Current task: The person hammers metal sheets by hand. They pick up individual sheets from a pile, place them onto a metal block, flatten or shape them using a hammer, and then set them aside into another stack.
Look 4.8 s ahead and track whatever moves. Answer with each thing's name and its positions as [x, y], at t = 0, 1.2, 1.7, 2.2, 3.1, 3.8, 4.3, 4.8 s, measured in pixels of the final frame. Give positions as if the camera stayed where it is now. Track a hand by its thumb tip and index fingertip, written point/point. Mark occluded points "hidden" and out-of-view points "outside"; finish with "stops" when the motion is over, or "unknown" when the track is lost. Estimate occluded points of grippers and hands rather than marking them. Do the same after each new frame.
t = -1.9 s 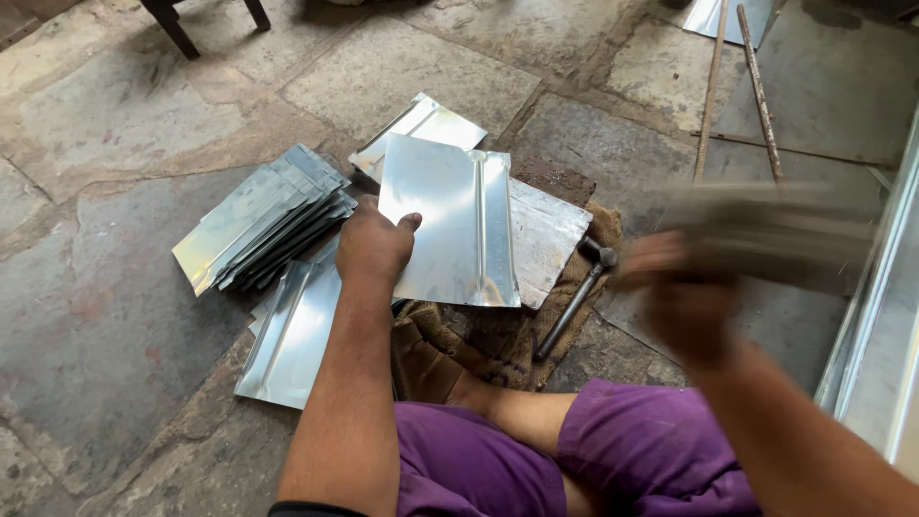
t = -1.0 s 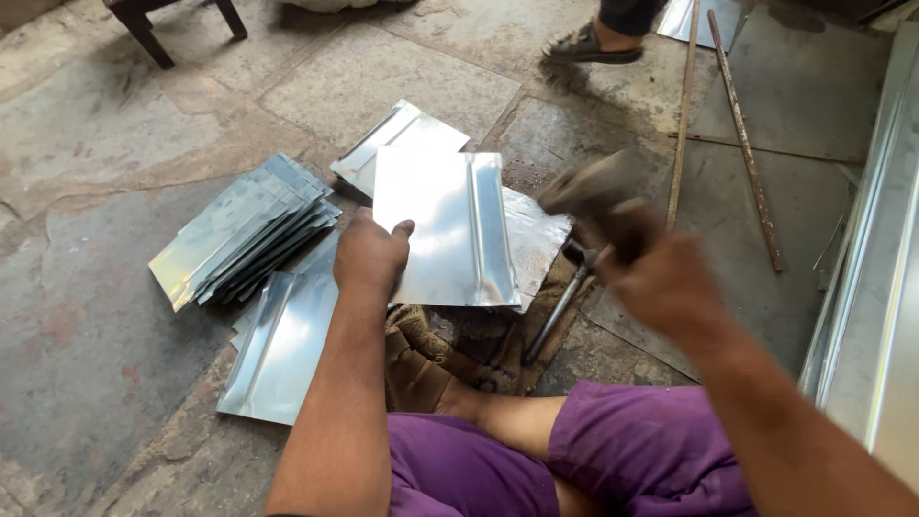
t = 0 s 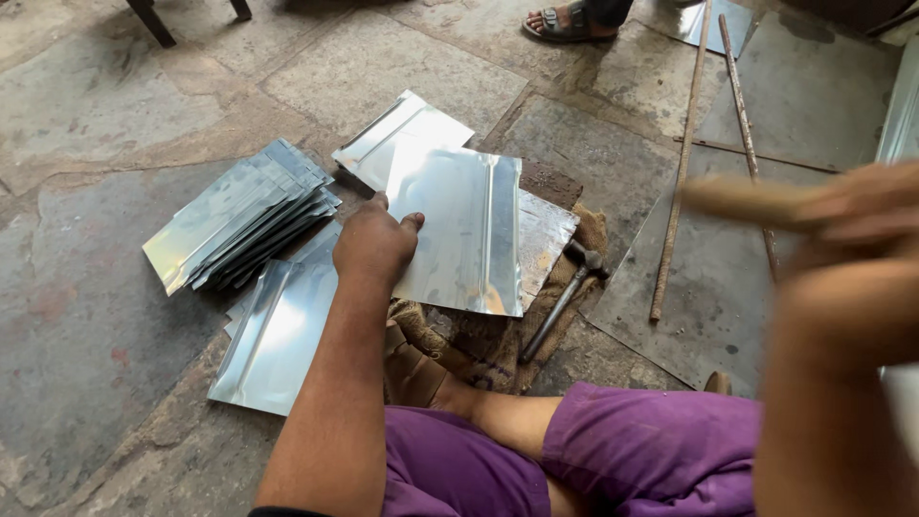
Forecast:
ridged shiny metal sheet: [454, 230] [460, 243] [454, 244] [461, 242] [461, 257] stops
wooden-handled hammer: [847, 213] [889, 217] [693, 226] [592, 272] [895, 183] [823, 173] [605, 250] [603, 243]
left hand: [419, 219]/[382, 202] [422, 230]/[392, 207] [419, 230]/[389, 205] [423, 228]/[390, 201] [425, 241]/[396, 208] [420, 240]/[390, 207] stops
right hand: [761, 219]/[804, 168] [803, 224]/[808, 194] [666, 251]/[677, 233] [599, 300]/[603, 266] [793, 202]/[812, 190] [715, 210]/[724, 207] [609, 279]/[618, 250] [612, 229]/[612, 222]

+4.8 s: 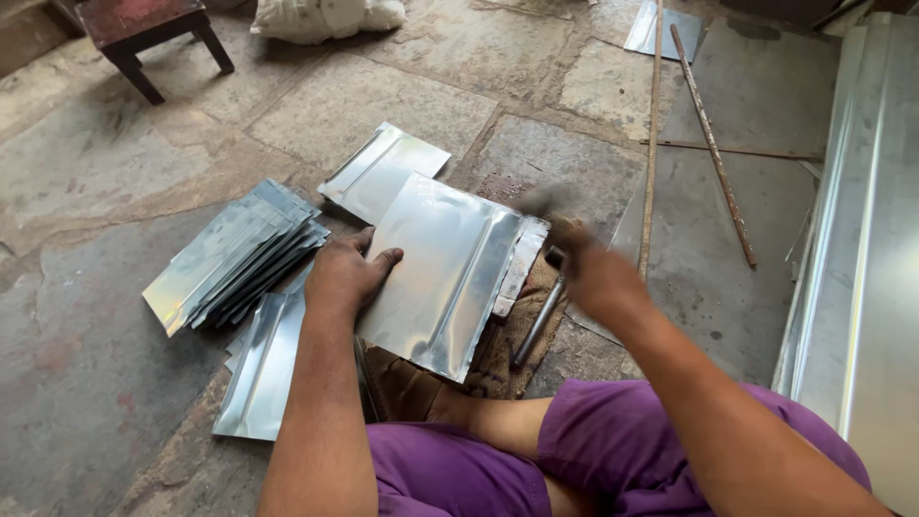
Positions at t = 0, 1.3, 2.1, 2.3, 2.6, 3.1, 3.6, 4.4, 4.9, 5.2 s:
ridged shiny metal sheet: [439, 276] [436, 287] [414, 249] [414, 251] [414, 246] [417, 244] [414, 243] [418, 245] [425, 245] [425, 249]
wooden-handled hammer: [573, 244] [598, 212] [728, 221] [535, 272] [720, 198] [620, 223] [577, 247] [578, 277] [621, 261] [573, 251]
left hand: [401, 252]/[371, 230] [400, 265]/[373, 252] [371, 258]/[355, 259] [370, 256]/[355, 258] [373, 253]/[358, 255] [377, 254]/[360, 254] [377, 255]/[360, 254] [377, 250]/[362, 252] [381, 252]/[366, 252] [381, 256]/[368, 257]
right hand: [578, 230]/[579, 224] [583, 227]/[589, 198] [671, 237]/[679, 232] [534, 289]/[539, 256] [658, 223]/[667, 213] [591, 252]/[608, 207] [560, 270]/[567, 225] [555, 285]/[563, 244] [575, 269]/[587, 233] [556, 272]/[566, 233]

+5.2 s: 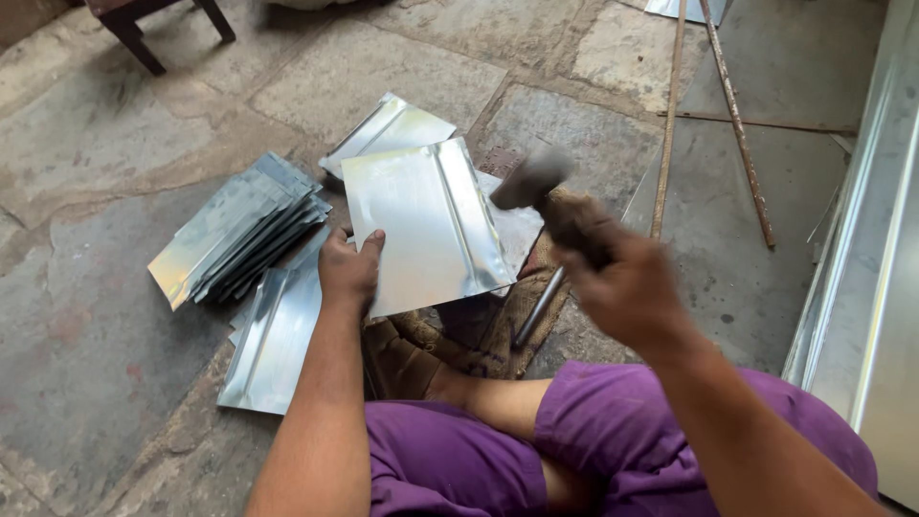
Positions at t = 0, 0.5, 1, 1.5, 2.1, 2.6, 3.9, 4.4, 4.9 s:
ridged shiny metal sheet: [425, 225] [427, 228] [427, 231] [430, 234] [435, 237] [437, 240] [428, 236] [422, 232] [418, 231]
wooden-handled hammer: [574, 230] [563, 239] [547, 249] [544, 258] [554, 235] [544, 248] [579, 241] [559, 252] [541, 269]
right hand: [555, 252]/[567, 211] [546, 255]/[555, 209] [538, 263]/[546, 216] [531, 259]/[541, 225] [544, 254]/[556, 210] [531, 254]/[543, 211] [554, 261]/[576, 201] [539, 269]/[546, 210] [544, 288]/[544, 237]

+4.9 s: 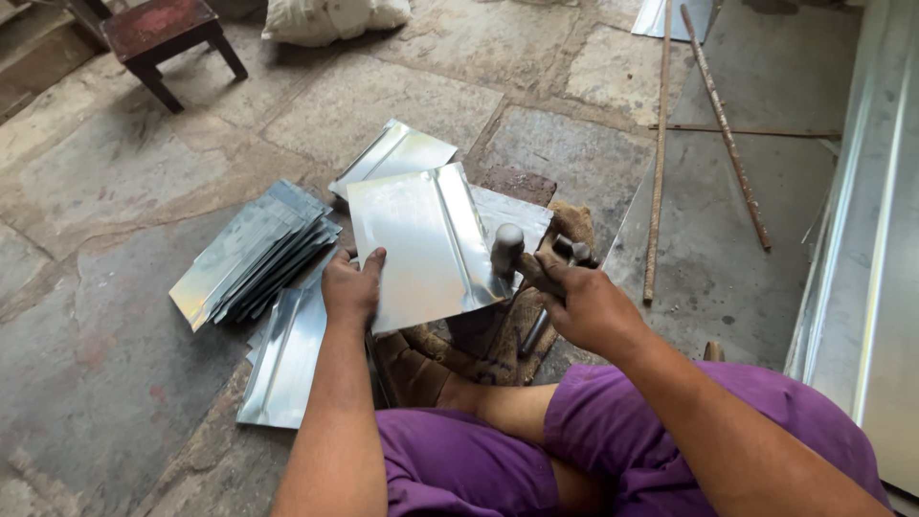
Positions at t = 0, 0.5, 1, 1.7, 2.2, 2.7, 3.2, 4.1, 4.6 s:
ridged shiny metal sheet: [425, 247] [449, 264] [448, 265] [446, 265] [449, 268] [448, 274] [449, 278] stops
wooden-handled hammer: [543, 277] [677, 216] [733, 170] [663, 194] [692, 166] [653, 163] [592, 199] [555, 234] [629, 203]
left hand: [382, 252]/[370, 254] [410, 259]/[393, 257] [414, 259]/[395, 258] [415, 261]/[393, 257] [409, 257]/[396, 267] [410, 263]/[395, 259] [410, 263]/[400, 265] [412, 267]/[396, 253] [414, 269]/[401, 254]
right hand: [547, 295]/[544, 246] [623, 234]/[632, 218] [675, 191]/[676, 195] [603, 218]/[607, 193] [638, 199]/[651, 155] [615, 197]/[620, 177] [581, 226]/[594, 196] [549, 238]/[549, 200] [583, 217]/[587, 177]

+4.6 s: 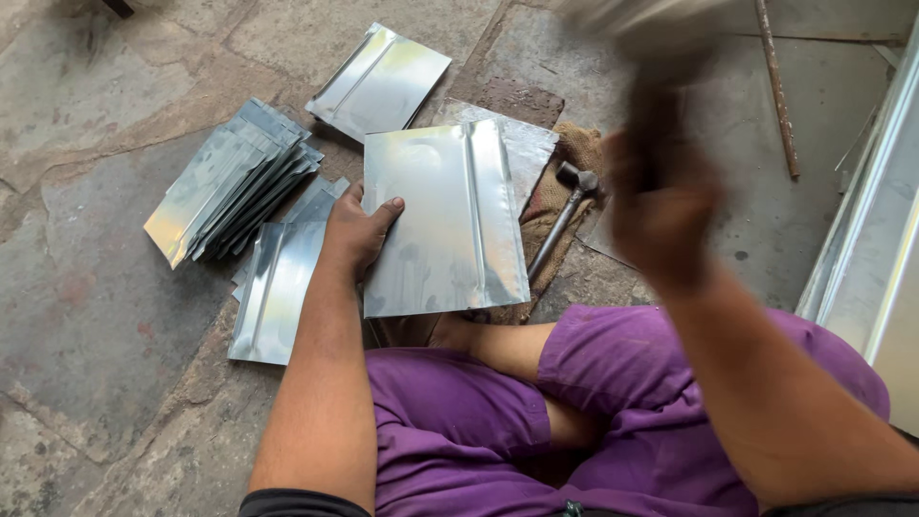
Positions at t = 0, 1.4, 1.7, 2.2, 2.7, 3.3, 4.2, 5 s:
wooden-handled hammer: [653, 122] [577, 140] [686, 83] [747, 60] [687, 63] [649, 72] [572, 141] [655, 187]
right hand: [596, 140]/[603, 88] [562, 168]/[578, 105] [611, 117]/[653, 46] [655, 100]/[716, 23] [614, 102]/[644, 34] [599, 112]/[624, 54] [554, 169]/[561, 113] [635, 189]/[649, 169]

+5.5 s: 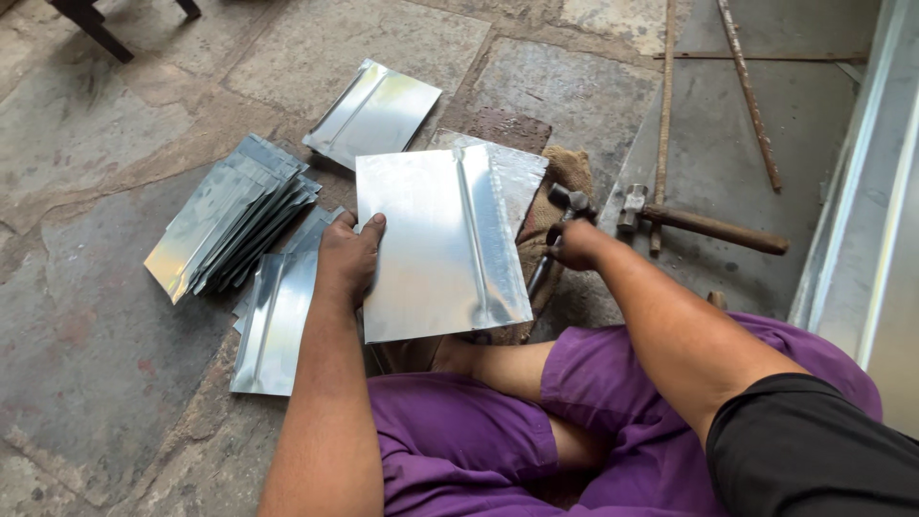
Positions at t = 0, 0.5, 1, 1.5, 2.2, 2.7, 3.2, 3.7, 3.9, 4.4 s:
ridged shiny metal sheet: [437, 244] [412, 119] [446, 197] [446, 194] [429, 181] [425, 184] [422, 183] [427, 182] [429, 184] [436, 187]
metal-handled ball-peen hammer: [553, 251] [570, 241] [597, 218] [697, 110] [471, 223] [466, 253] [480, 248] [474, 249] [494, 240] [709, 225]
left hand: [382, 215]/[379, 216] [362, 185]/[355, 185] [374, 230]/[388, 217] [409, 210]/[386, 215] [397, 198]/[379, 202] [393, 200]/[378, 206] [391, 201]/[376, 208] [392, 200]/[376, 205] [391, 201]/[376, 208] [400, 205]/[388, 209]
right hand: [546, 252]/[551, 239] [555, 250]/[570, 222] [581, 205]/[588, 196] [726, 52]/[738, 42] [540, 220]/[541, 181] [537, 233]/[534, 199] [539, 241]/[535, 201] [542, 241]/[536, 193] [541, 234]/[541, 182] [718, 183]/[711, 182]

